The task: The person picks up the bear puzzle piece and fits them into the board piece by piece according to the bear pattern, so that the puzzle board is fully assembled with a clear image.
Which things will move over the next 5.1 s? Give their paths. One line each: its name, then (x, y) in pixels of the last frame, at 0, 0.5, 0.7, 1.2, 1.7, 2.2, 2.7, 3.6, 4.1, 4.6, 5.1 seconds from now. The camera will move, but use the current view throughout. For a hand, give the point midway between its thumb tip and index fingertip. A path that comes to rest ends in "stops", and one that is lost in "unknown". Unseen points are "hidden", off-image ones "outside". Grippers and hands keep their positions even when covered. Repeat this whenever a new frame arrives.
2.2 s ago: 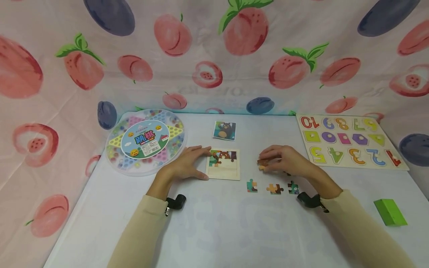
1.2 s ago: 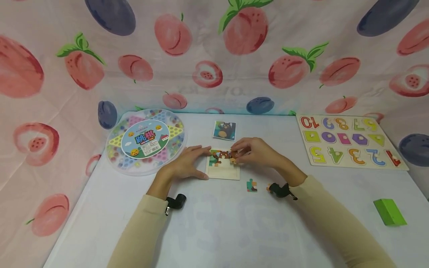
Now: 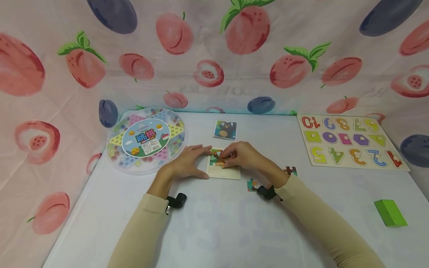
right hand: (223, 161) (224, 162) (223, 162) (224, 162) (224, 162) (224, 162) (224, 162) (224, 162) (234, 156) (269, 154) (289, 167)

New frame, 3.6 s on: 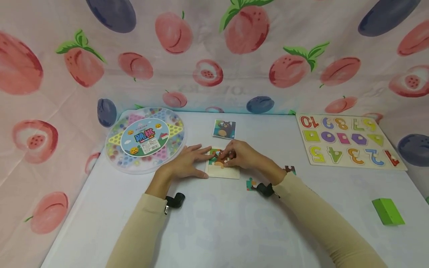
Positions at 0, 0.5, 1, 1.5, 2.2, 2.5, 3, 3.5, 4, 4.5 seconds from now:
dark brown and green puzzle piece: (290, 169) (290, 169) (290, 169) (290, 169) (290, 170) (289, 171) (291, 170) (285, 164) (273, 162) (255, 158)
right hand: (223, 162) (233, 155) (268, 154) (288, 167) (288, 171) (288, 172) (289, 172) (285, 165) (273, 163) (254, 160)

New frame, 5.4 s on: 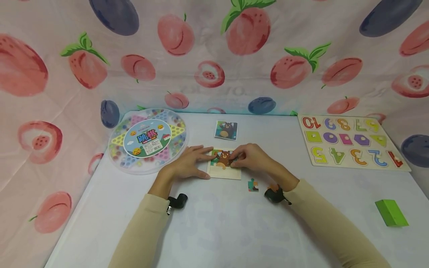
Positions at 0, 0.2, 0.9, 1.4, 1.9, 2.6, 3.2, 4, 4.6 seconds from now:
right hand: (232, 162) (231, 163) (232, 165) (231, 164) (234, 166) (251, 177) (251, 185) (251, 188) (250, 181)

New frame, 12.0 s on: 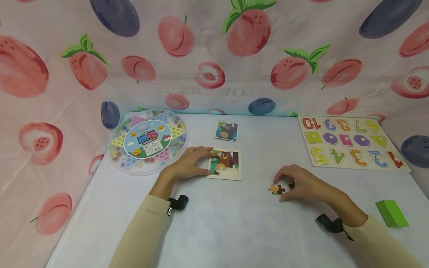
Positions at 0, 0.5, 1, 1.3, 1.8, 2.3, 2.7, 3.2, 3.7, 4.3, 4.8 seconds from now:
tan and brown bear belly puzzle piece: (277, 189) (276, 189) (272, 178) (264, 172) (251, 168) (239, 168) (231, 168) (223, 170) stops
right hand: (277, 191) (277, 192) (273, 181) (265, 175) (251, 170) (240, 172) (231, 168) (226, 171) stops

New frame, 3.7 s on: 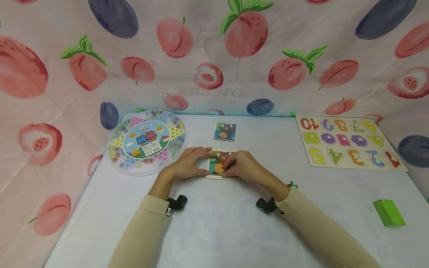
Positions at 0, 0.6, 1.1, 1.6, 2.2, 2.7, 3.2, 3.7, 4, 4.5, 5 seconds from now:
teal and purple corner puzzle piece: (293, 185) (293, 185) (293, 185) (293, 185) (293, 185) (293, 185) (294, 189) (294, 191) (293, 191) (293, 188) (282, 178)
right hand: (223, 172) (224, 173) (225, 172) (245, 162) (285, 166) (293, 186) (292, 191) (291, 192) (290, 192) (290, 189) (279, 180)

